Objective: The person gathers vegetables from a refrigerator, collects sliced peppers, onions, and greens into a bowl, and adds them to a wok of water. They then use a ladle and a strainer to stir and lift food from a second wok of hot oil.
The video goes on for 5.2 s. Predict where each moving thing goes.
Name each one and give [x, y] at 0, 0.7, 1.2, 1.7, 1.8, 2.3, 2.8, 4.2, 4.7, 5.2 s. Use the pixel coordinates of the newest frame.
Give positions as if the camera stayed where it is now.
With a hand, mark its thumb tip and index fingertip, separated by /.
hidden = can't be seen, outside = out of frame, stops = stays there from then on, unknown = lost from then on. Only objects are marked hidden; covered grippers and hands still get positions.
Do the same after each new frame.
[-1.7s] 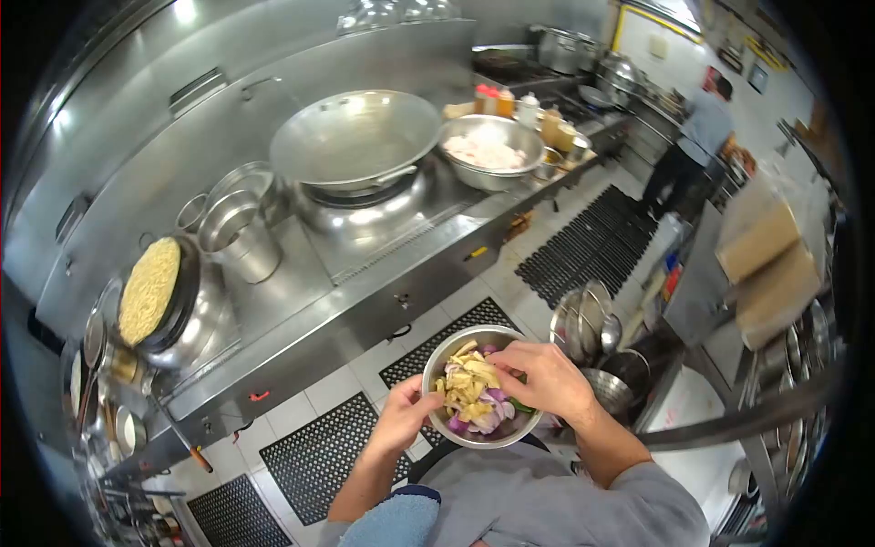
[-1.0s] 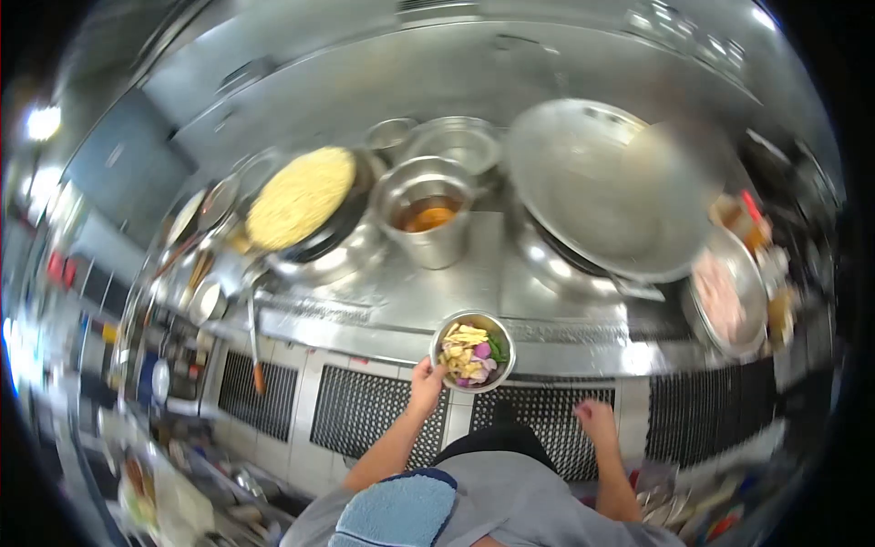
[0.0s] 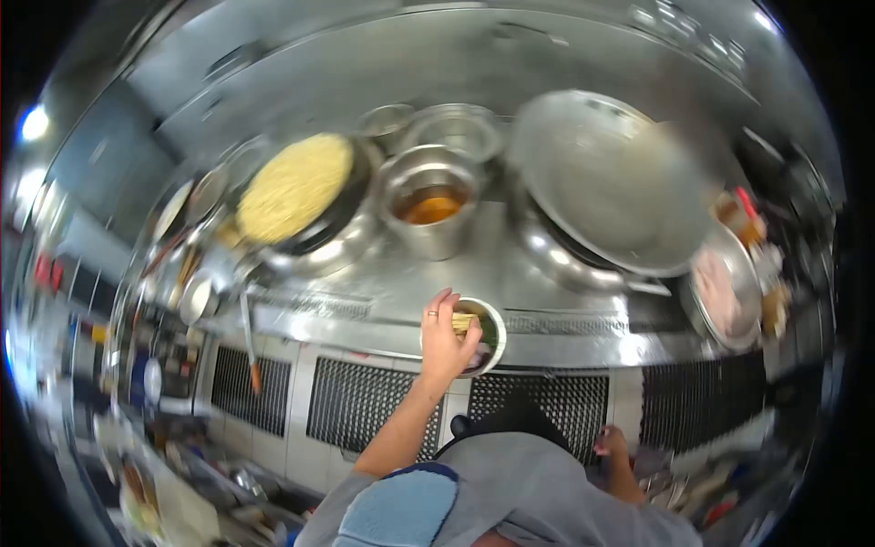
left hand: [475, 322]/[459, 299] [676, 298]/[659, 297] [679, 297]/[662, 296] [679, 299]/[662, 296] [675, 301]/[658, 298] [656, 320]/[662, 291] [324, 423]/[319, 413] [143, 362]/[143, 359] [138, 314]/[136, 309] [137, 312]/[136, 315]
right hand: [601, 436]/[600, 432] [608, 427]/[603, 430] [619, 414]/[616, 409] [618, 409]/[617, 409] [618, 403]/[616, 403] [609, 398]/[608, 407] [516, 423]/[514, 428] [235, 393]/[240, 394] [169, 331]/[175, 328] [141, 321]/[145, 317]

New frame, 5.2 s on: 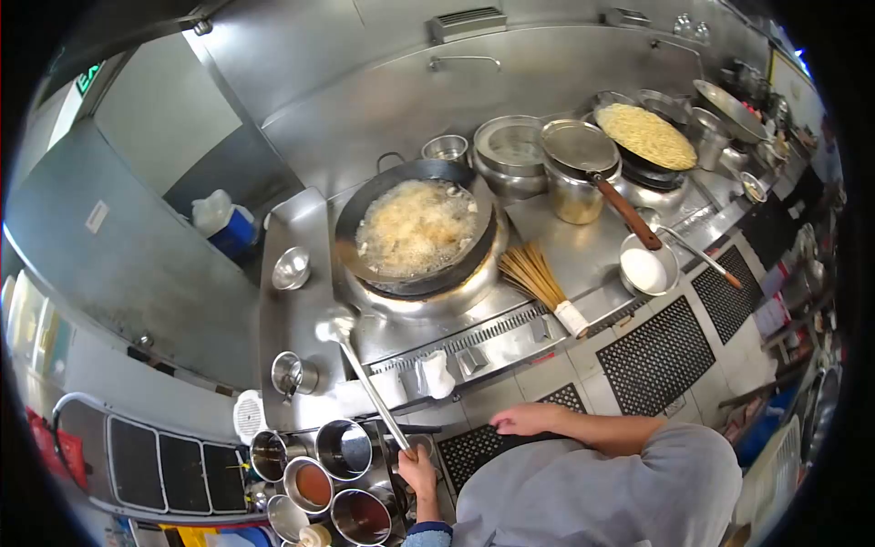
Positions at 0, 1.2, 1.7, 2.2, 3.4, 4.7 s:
long steel ladle with wooden grip: [369, 386] [462, 196] [437, 216] [437, 223] [521, 277] [526, 264]
mesh strainer with wooden handle: [588, 161] [588, 161] [588, 161] [588, 161] [588, 161] [327, 204]
left hand: [421, 445]/[416, 454] [461, 442]/[456, 436] [454, 452]/[452, 446] [448, 459]/[448, 453] [668, 278]/[656, 267] [337, 297]/[332, 286]
right hand: [498, 433]/[491, 424] [482, 228]/[483, 215] [466, 246]/[462, 234] [495, 250]/[470, 222] [553, 334]/[546, 315] [554, 323]/[555, 284]

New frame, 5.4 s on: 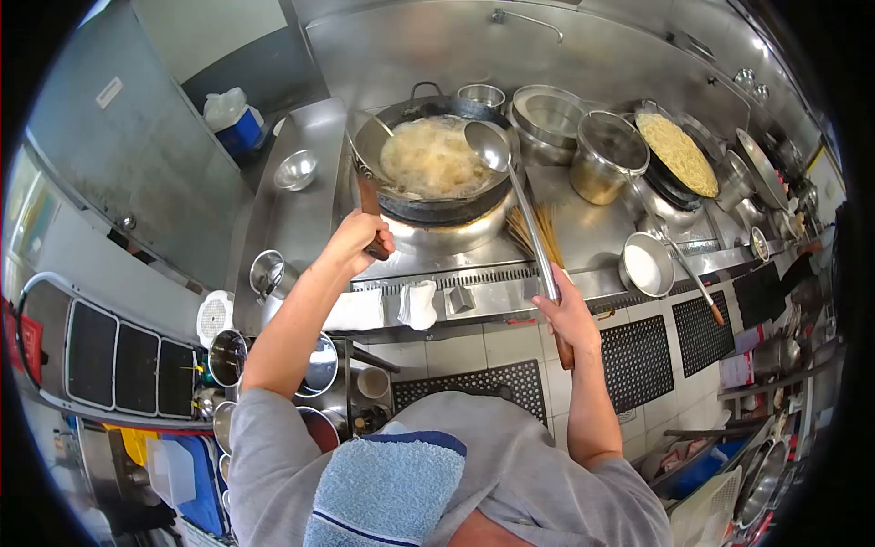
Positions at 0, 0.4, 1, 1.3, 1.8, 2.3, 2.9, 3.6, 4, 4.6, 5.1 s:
long steel ladle with wooden grip: [530, 232] [547, 229] [549, 227] [542, 222] [542, 219] [534, 219] [529, 213] [544, 207] [542, 208] [524, 176] [548, 194]
mesh strainer with wooden handle: [370, 157] [381, 167] [419, 171] [404, 174] [379, 169] [368, 139] [382, 146] [392, 168] [371, 158] [363, 116] [388, 152]
left hand: [388, 224]/[375, 215] [402, 215]/[402, 212] [408, 204]/[411, 212] [373, 228]/[384, 230] [366, 251]/[365, 245] [360, 248]/[355, 228] [341, 196]/[343, 192] [375, 228]/[379, 227] [370, 248]/[366, 235] [347, 206]/[345, 190] [320, 197]/[325, 195]
right hand: [538, 300]/[550, 265] [554, 298]/[565, 262] [554, 293]/[564, 258] [548, 289]/[560, 255] [545, 285]/[559, 251] [538, 287]/[553, 252] [527, 282]/[548, 247] [544, 272]/[558, 238] [545, 269]/[558, 235] [551, 235]/[553, 195] [611, 256]/[592, 218]

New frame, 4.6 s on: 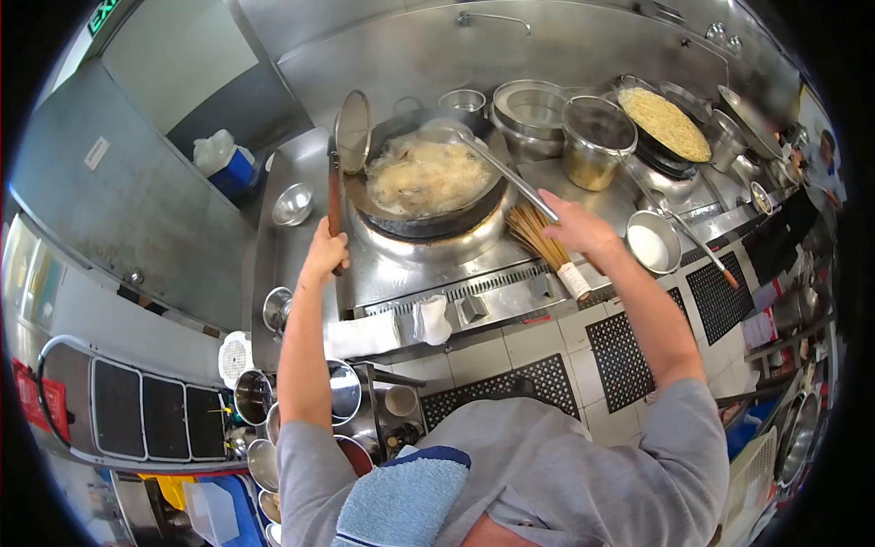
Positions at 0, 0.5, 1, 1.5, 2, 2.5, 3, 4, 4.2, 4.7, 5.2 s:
long steel ladle with wooden grip: [513, 179] [540, 193] [530, 177] [492, 182] [486, 174] [495, 189] [508, 199] [512, 189] [514, 180] [514, 190] [506, 173]
mesh strainer with wooden handle: [347, 144] [377, 174] [378, 166] [412, 170] [388, 181] [372, 169] [357, 147] [371, 153] [360, 151] [341, 130] [345, 145]
left hand: [345, 236]/[341, 220] [317, 232]/[321, 228] [347, 228]/[346, 224] [391, 223]/[390, 223] [375, 239]/[378, 238] [375, 254]/[371, 249] [357, 248]/[345, 229] [353, 246]/[354, 235] [338, 252]/[337, 237] [332, 212]/[330, 206] [324, 191]/[324, 183]
right hand: [549, 233]/[544, 193] [612, 243]/[587, 209] [570, 229]/[563, 194] [490, 218]/[494, 209] [491, 212]/[491, 201] [504, 238]/[508, 210] [519, 254]/[527, 219] [550, 234]/[540, 203] [548, 228]/[542, 191] [556, 242]/[546, 203] [527, 233]/[533, 197]

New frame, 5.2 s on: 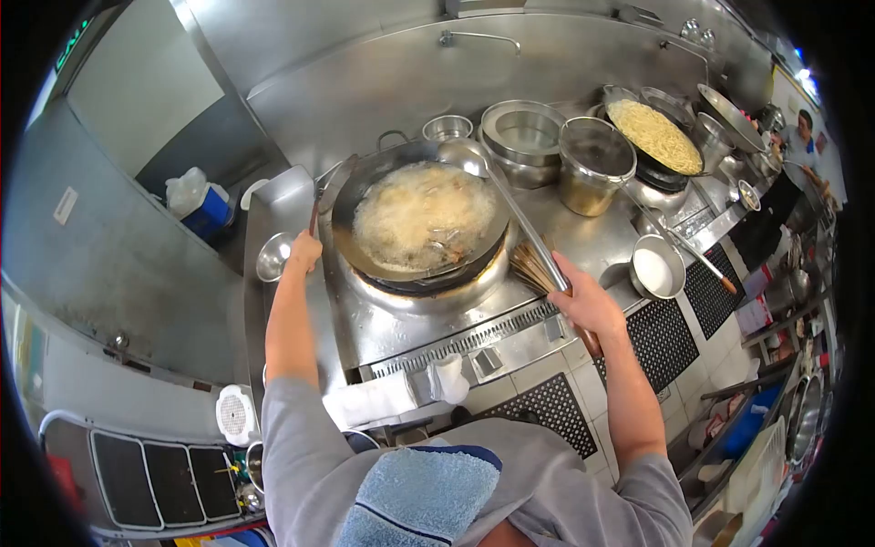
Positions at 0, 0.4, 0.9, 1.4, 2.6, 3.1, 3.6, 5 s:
long steel ladle with wooden grip: [526, 230] [520, 220] [522, 227] [532, 288] [537, 235] [510, 211] [532, 227] [589, 246]
mesh strainer with wooden handle: [328, 189] [303, 196] [329, 335] [358, 351] stops
left hand: [312, 248]/[311, 238] [311, 286]/[308, 279] [403, 450]/[398, 445] [409, 459]/[404, 456] [474, 265]/[466, 271] [473, 268]/[466, 273] [473, 267]/[466, 274] [524, 391]/[522, 376]
right hand: [554, 296]/[556, 253] [536, 275]/[541, 240] [556, 279]/[544, 247] [580, 338]/[558, 302] [591, 280]/[574, 240] [556, 257]/[542, 219] [591, 272]/[570, 235] [615, 310]/[616, 275]

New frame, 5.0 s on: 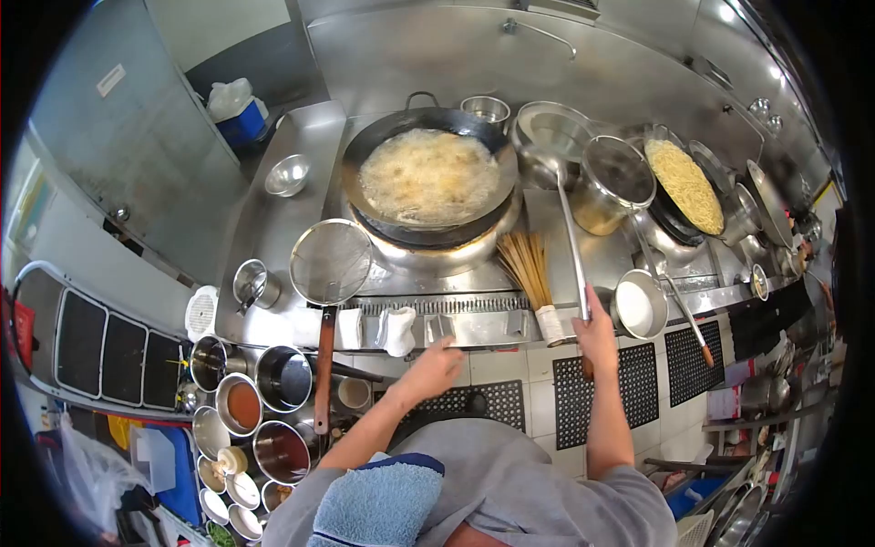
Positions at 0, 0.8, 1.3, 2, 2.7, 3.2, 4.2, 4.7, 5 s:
long steel ladle with wooden grip: [573, 250] [574, 250] [572, 280] [574, 277] [580, 271] [580, 271] hidden hidden hidden
left hand: [459, 365]/[463, 350] [434, 402]/[439, 391] [460, 426]/[464, 419] [541, 442]/[539, 437] [631, 443]/[631, 438] [724, 458]/[722, 460] [805, 296]/[804, 295] [796, 257]/[796, 253] [795, 255]/[792, 255]
right hand: [577, 321]/[589, 287] [582, 318]/[590, 284] [572, 334]/[583, 311] [554, 355]/[574, 329] [594, 497]/[589, 502] [673, 458]/[672, 458] [735, 412]/[733, 415] [770, 330]/[768, 329] [765, 332]/[763, 333]

